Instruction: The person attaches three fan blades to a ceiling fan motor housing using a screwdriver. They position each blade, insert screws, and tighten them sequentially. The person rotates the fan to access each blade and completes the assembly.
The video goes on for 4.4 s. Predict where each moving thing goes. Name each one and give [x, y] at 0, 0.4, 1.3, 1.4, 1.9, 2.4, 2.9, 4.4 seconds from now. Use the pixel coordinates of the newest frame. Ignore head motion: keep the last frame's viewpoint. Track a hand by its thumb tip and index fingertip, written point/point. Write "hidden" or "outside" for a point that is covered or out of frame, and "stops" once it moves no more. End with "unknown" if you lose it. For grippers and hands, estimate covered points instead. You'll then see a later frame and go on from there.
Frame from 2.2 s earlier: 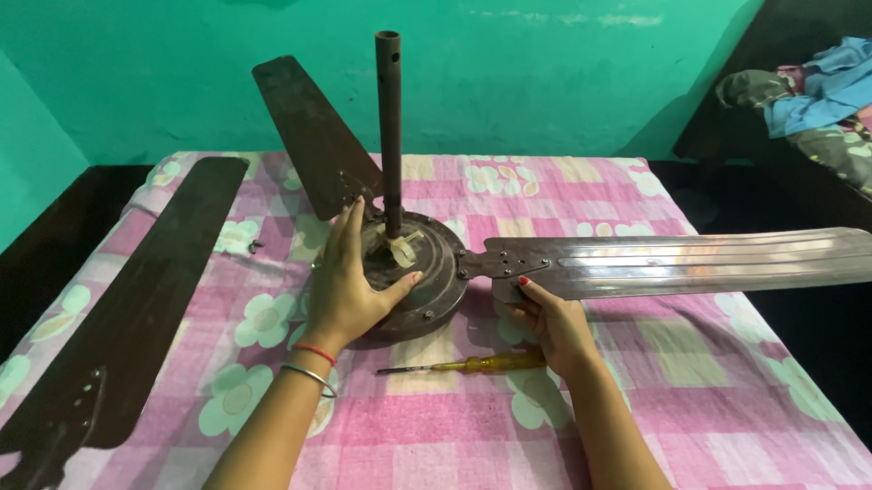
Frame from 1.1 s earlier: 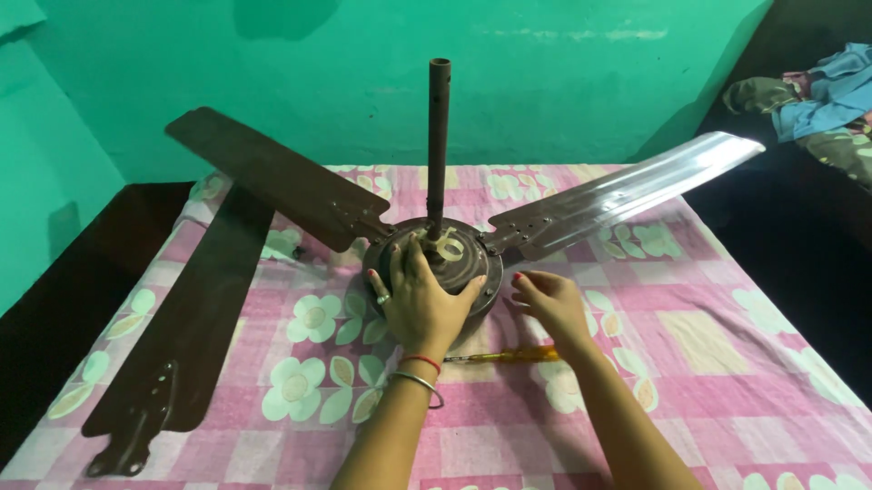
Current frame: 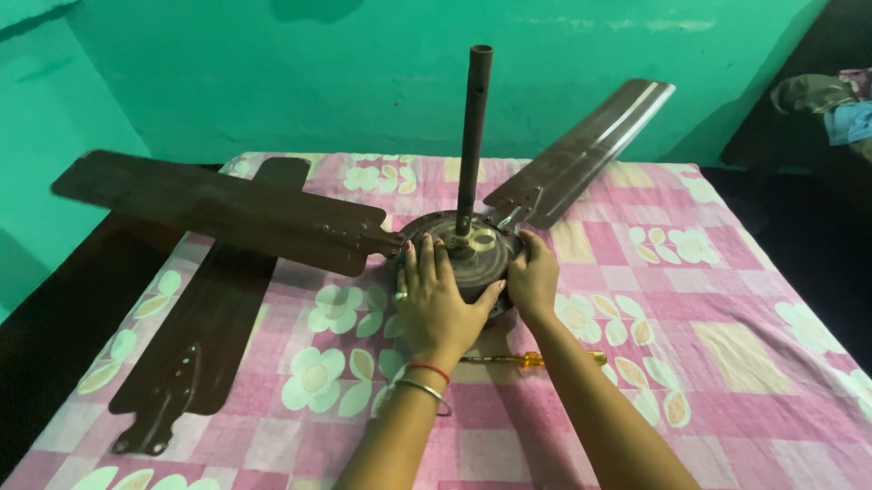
brown metal fan blade: [218, 299] [218, 299] [218, 299] [218, 299] [218, 299] [218, 299] [218, 299] [228, 270]
left hand: [499, 286]/[436, 240] [491, 288]/[441, 224] [506, 283]/[439, 230] [501, 290]/[440, 229] [473, 303]/[436, 238] [478, 293]/[440, 243] [474, 290]/[442, 240] [219, 330]/[199, 304]
right hand: [525, 250]/[523, 233] [525, 258]/[531, 241] [522, 254]/[526, 238] [524, 261]/[532, 245] [525, 261]/[528, 246] [534, 260]/[518, 247] [529, 255]/[520, 243] [261, 363]/[246, 323]

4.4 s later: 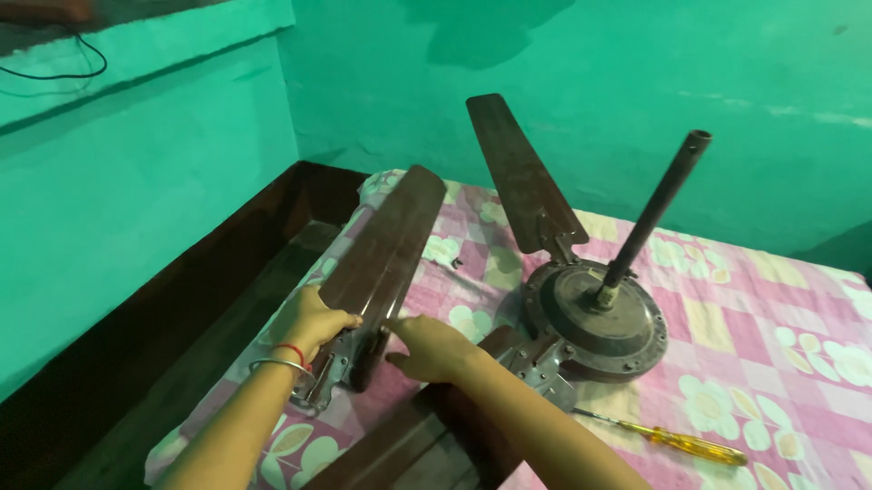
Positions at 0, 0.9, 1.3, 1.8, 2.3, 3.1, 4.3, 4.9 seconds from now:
brown metal fan blade: [384, 272] [852, 189] [867, 376] [846, 412] [838, 404] [816, 395] stops
small dark screw: [459, 261] [459, 261] [459, 261] [459, 261] [459, 261] [457, 257] [569, 308] [741, 358]
left hand: [361, 322]/[347, 294] [668, 248]/[629, 226] [792, 394]/[789, 336] [707, 385]/[721, 355] [697, 371]/[690, 352] [434, 316]/[408, 280] [468, 303]/[454, 291] [686, 453]/[688, 445]
right hand: [395, 362]/[387, 322] [700, 311]/[688, 260] [836, 371]/[824, 320] [783, 408]/[762, 355] [728, 404]/[717, 328] [460, 285]/[438, 251] [576, 315]/[574, 300] [753, 368]/[754, 352]

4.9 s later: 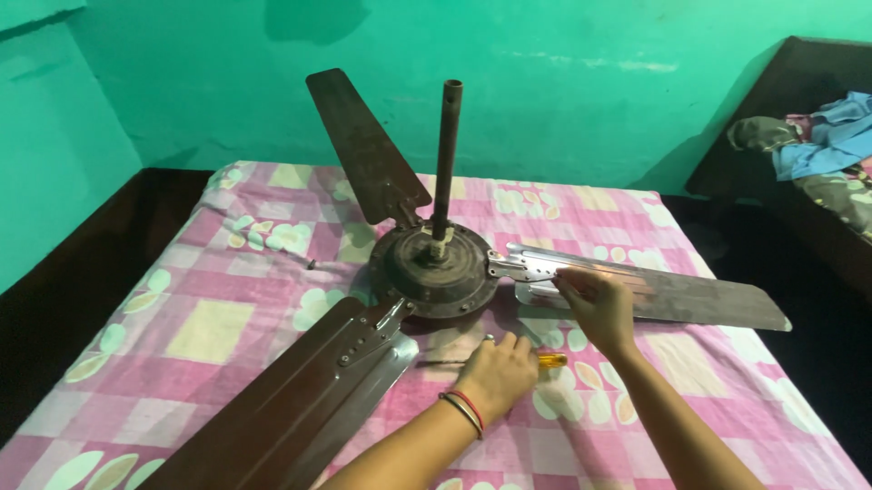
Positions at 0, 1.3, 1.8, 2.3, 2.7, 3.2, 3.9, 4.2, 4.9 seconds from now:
yellow-handled screwdriver: [518, 361] [441, 190] [440, 184] [485, 172] [498, 179] [505, 178] [509, 183] [508, 183] [519, 165]
small dark screw: [555, 278] [488, 251] [488, 254] [493, 260] [492, 262] [492, 262] hidden hidden hidden
left hand: [520, 369]/[521, 361] [445, 194]/[417, 139] [447, 187]/[413, 129] [498, 177]/[486, 117] [507, 183]/[499, 130] [515, 181]/[514, 123] [519, 187]/[519, 130] [518, 187]/[515, 131] [526, 163]/[526, 118]
right hand: [558, 284]/[559, 270] [496, 250]/[489, 246] [495, 252]/[487, 250] [494, 256]/[494, 251] stops

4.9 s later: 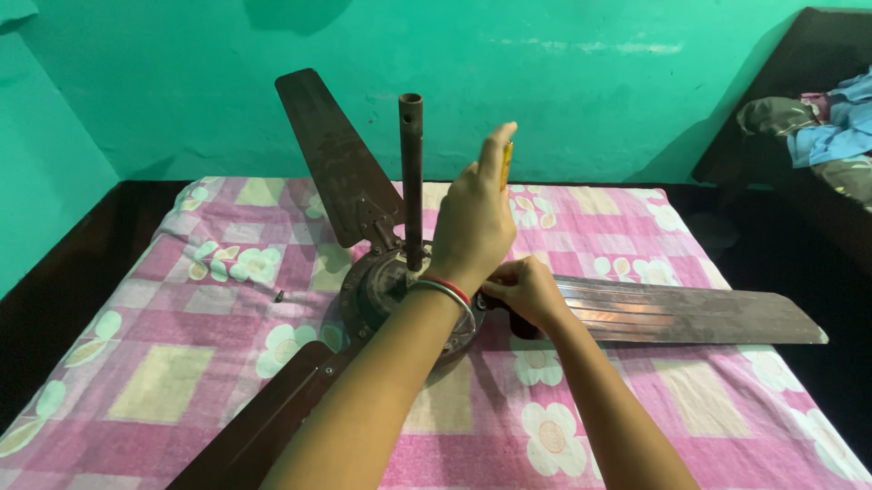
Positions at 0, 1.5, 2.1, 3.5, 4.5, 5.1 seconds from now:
left hand: [510, 183]/[507, 131] [522, 169]/[512, 127] [529, 172]/[516, 126] [517, 159]/[516, 123] [519, 163]/[522, 125] [524, 167]/[526, 124]
right hand: [482, 284]/[481, 279] [482, 284]/[478, 279] [481, 283]/[482, 281] [480, 284]/[478, 278] [481, 284]/[476, 278] [633, 315]/[708, 338]

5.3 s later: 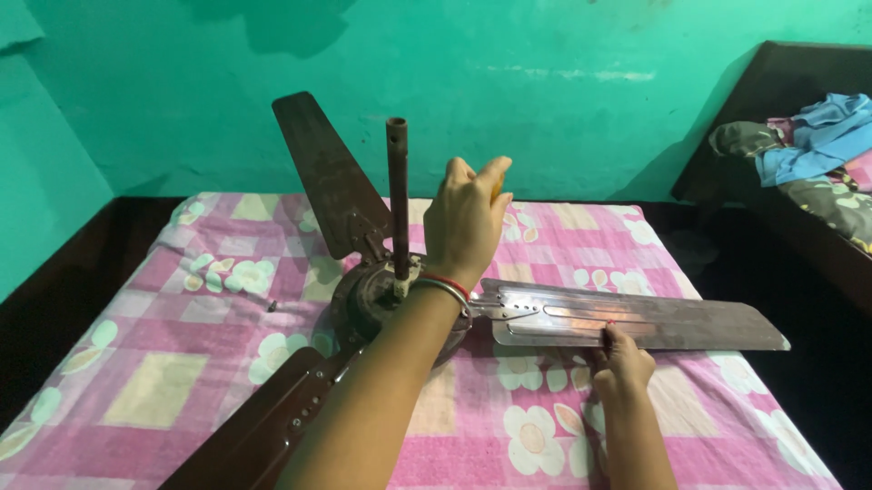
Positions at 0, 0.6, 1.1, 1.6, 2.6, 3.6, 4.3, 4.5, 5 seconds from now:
brown metal fan blade: [632, 321] [671, 314] [675, 312] [671, 313] [672, 310] [668, 300] [663, 303] [664, 306] [655, 305]
yellow-handled screwdriver: [496, 193] [488, 202] [497, 199] hidden hidden hidden [464, 230] [448, 316] [490, 413]
left hand: [507, 197]/[504, 159] [502, 196]/[495, 162] [509, 192]/[512, 160] [497, 185]/[494, 152] [506, 178]/[509, 149] [494, 202]/[498, 155] [481, 220]/[460, 171] [457, 301]/[436, 265] [478, 367]/[471, 336]
right hand: [610, 324]/[613, 327] [618, 316]/[622, 313] [621, 315]/[626, 310] [621, 316]/[628, 311] [622, 315]/[629, 310] [601, 310]/[613, 300] [560, 315]/[558, 315] [565, 314]/[558, 314] [558, 314]/[556, 320]

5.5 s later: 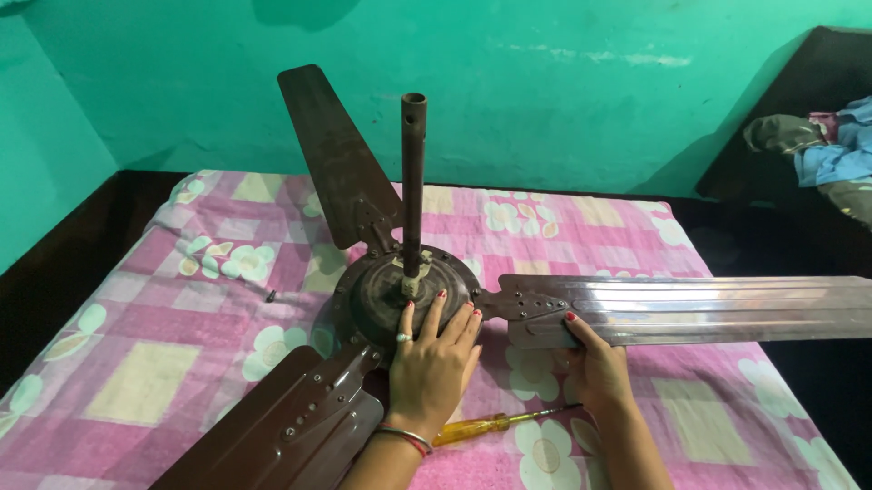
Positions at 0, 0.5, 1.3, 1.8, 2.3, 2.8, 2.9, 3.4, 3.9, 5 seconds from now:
yellow-handled screwdriver: [501, 423] [501, 423] [501, 423] [501, 423] [501, 423] [501, 423] [501, 423] [479, 394] [426, 322] [466, 261]
small dark screw: [271, 295] [271, 295] [261, 294] [279, 294] [301, 283] [521, 308] [551, 315] [510, 313] [474, 308] [475, 310]
left hand: [478, 349]/[476, 312] [469, 357]/[472, 309] [236, 351]/[223, 306] [237, 357]/[228, 310] [238, 349]/[227, 303] [403, 358]/[403, 359] [449, 390]/[451, 390] [466, 403]/[458, 378] [437, 319]/[424, 292] [480, 255]/[464, 205]
right hand: [571, 316]/[573, 317] [594, 316]/[682, 326] [288, 297]/[259, 302] [297, 299]/[292, 299] [321, 304]/[296, 287] [528, 320]/[525, 306] [555, 331]/[554, 312] [517, 325]/[513, 306] [480, 314]/[473, 303] [477, 319]/[474, 301]

